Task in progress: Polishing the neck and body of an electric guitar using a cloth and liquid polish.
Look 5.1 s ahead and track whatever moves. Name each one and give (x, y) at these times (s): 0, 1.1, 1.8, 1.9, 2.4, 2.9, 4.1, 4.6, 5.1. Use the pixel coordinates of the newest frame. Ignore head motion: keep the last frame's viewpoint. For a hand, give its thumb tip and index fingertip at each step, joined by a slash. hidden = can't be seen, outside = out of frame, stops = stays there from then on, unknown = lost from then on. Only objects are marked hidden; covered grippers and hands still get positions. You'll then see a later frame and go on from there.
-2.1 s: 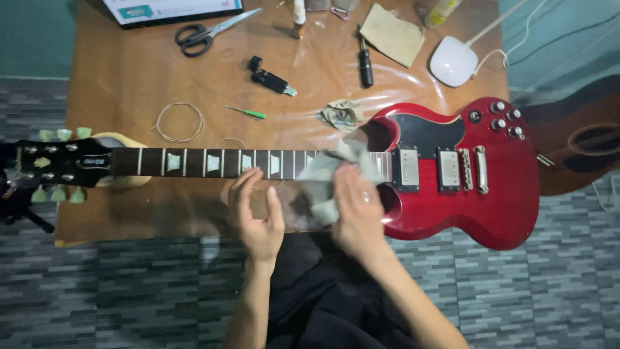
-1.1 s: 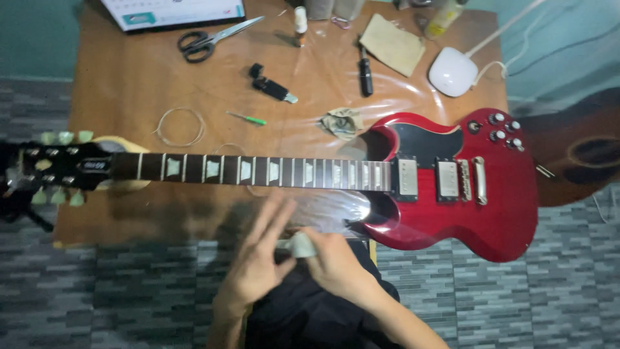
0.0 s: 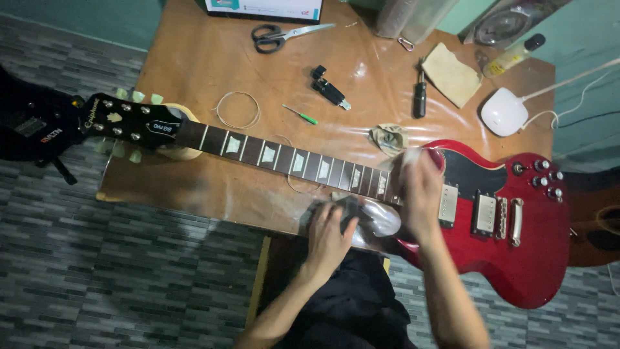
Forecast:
grey-green polishing cloth: (336, 209) (338, 223) (338, 223) (338, 223) (338, 223) (338, 223) (347, 215) (332, 246) (334, 254)
small brown spray bottle with white nozzle: (410, 165) (384, 230) (439, 223) (429, 220) (386, 197) (266, 159) (424, 203) (454, 267) (475, 268)
left hand: (358, 221)/(345, 213) (260, 183)/(255, 185) (262, 184)/(250, 182) (265, 190)/(243, 170) (243, 202)/(208, 184) (222, 209)/(182, 200) (345, 230)/(342, 225) (327, 229)/(325, 234) (328, 237)/(323, 245)
right hand: (409, 162)/(395, 178) (395, 219)/(387, 196) (431, 222)/(443, 201) (425, 216)/(433, 198) (381, 200)/(385, 180) (271, 163)/(261, 137) (421, 211)/(424, 191) (444, 265)/(456, 246) (473, 264)/(480, 251)

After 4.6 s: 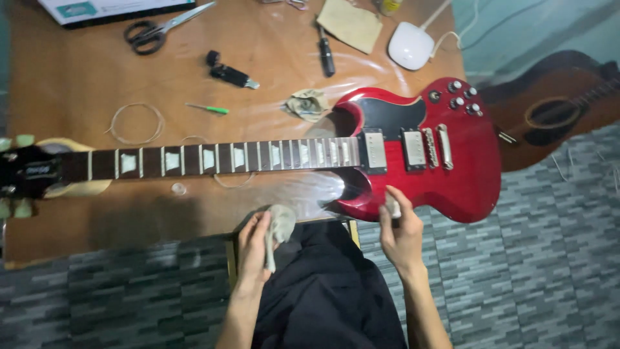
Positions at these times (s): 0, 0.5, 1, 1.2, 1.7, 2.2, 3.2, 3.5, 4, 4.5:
grey-green polishing cloth: (278, 228) (281, 235) (285, 235) (286, 234) (283, 233) (280, 238) (270, 237) (266, 236) (257, 234) (279, 218)
small brown spray bottle with white nozzle: (393, 207) (416, 201) (495, 182) (496, 149) (499, 205) (425, 153) (433, 115) (429, 75) (285, 51) (283, 58)
left hand: (270, 213)/(272, 218) (273, 220)/(269, 230) (278, 217)/(277, 224) (278, 217)/(278, 224) (275, 216)/(276, 222) (273, 219)/(270, 228) (262, 220)/(259, 230) (256, 219)/(258, 224) (250, 228)/(258, 209) (284, 211)/(283, 204)
right hand: (385, 208)/(389, 187) (412, 198)/(415, 184) (488, 178)/(492, 166) (491, 145)/(490, 136) (495, 200)/(498, 190) (419, 153)/(418, 136) (428, 114)/(426, 104) (425, 83)/(434, 60) (279, 57)/(284, 38) (324, 117)/(323, 121)

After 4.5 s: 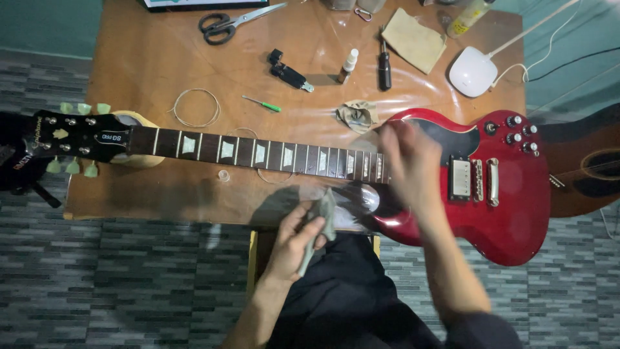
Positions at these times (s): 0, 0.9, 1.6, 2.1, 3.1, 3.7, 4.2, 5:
grey-green polishing cloth: (321, 223) (405, 268) (415, 275) (410, 265) (428, 196) (405, 176) (416, 124) (434, 153)
small brown spray bottle with white nozzle: (348, 67) (348, 67) (309, 15) (309, 25) (315, 29) stops
left hand: (324, 217)/(324, 209) (355, 91)/(333, 59) (315, 21)/(307, 17) (315, 39)/(306, 30) (415, 217)/(415, 210) (368, 223)/(369, 219) (370, 232)/(371, 227) (394, 195)/(399, 191)
right hand: (385, 133)/(381, 137) (410, 253)/(409, 276) (439, 254)/(431, 265) (436, 249)/(429, 249) (422, 231)/(446, 214) (388, 225)/(414, 187) (426, 154)/(437, 128) (481, 150)/(484, 143)

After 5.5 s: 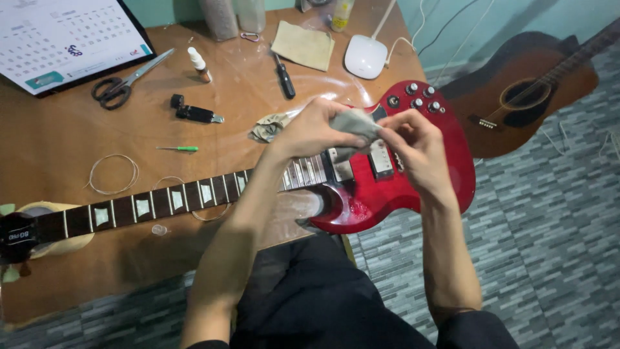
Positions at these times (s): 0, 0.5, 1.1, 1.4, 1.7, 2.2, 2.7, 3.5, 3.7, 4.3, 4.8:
grey-green polishing cloth: (355, 126) (375, 185) (340, 191) (341, 192) (405, 183) (471, 160) (432, 156) (433, 150) (450, 135) (436, 148) (453, 136)
left hand: (366, 148)/(368, 131) (357, 170)/(347, 146) (286, 213)/(311, 214) (277, 211)/(301, 205) (271, 208)/(289, 202) (306, 209)/(321, 210) (309, 208)/(323, 210) (307, 209)/(322, 212) stops
right hand: (373, 132)/(380, 127) (377, 202)/(386, 177) (309, 257)/(323, 204) (311, 241)/(327, 202) (392, 209)/(400, 189) (447, 178)/(460, 164) (419, 187)/(421, 163) (442, 177)/(426, 158) (443, 160)/(439, 140) (435, 168)/(432, 146) (449, 153)/(451, 132)

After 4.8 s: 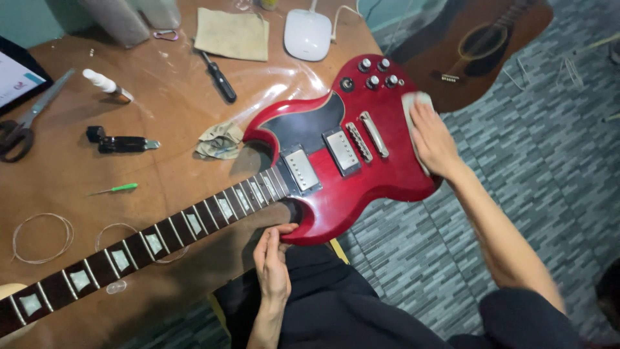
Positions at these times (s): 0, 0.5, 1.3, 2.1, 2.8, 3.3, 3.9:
grey-green polishing cloth: (415, 109) (392, 164) (361, 184) (291, 226) (324, 160) (278, 153) (298, 137)
left hand: (274, 230)/(291, 230) (272, 230)/(292, 229) (268, 235)/(284, 227) (240, 256)/(243, 238) (263, 253)/(266, 235) (262, 252)/(265, 235) (255, 253)/(259, 239)
right hand: (414, 130)/(412, 107) (370, 190)/(382, 168) (341, 212)/(346, 183) (311, 246)/(298, 230) (306, 202)/(310, 158) (286, 174)/(271, 150) (316, 148)/(292, 144)

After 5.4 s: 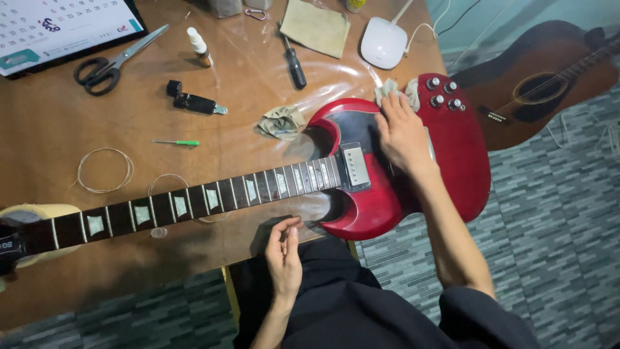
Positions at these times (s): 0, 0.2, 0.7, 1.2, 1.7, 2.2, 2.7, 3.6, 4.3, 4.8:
grey-green polishing cloth: (397, 94) (375, 108) (375, 106) (401, 94) (370, 131) (386, 127) (374, 159) (384, 181) (391, 144) (397, 118)
left hand: (293, 230)/(297, 222) (296, 231)/(301, 221) (296, 233)/(301, 224) (293, 233)/(298, 225) (295, 232)/(302, 225) (296, 234)/(303, 227) (299, 236)/(306, 229) (313, 236)/(316, 250) (314, 245)/(317, 252) (319, 241)/(321, 251)
right hand: (378, 116)/(382, 98) (355, 130)/(352, 110) (365, 120)/(349, 110) (405, 115)/(393, 106) (374, 139)/(371, 140) (397, 126)/(387, 134) (377, 164)/(379, 166) (384, 197)/(383, 181) (418, 121)/(405, 111) (396, 122)/(397, 120)

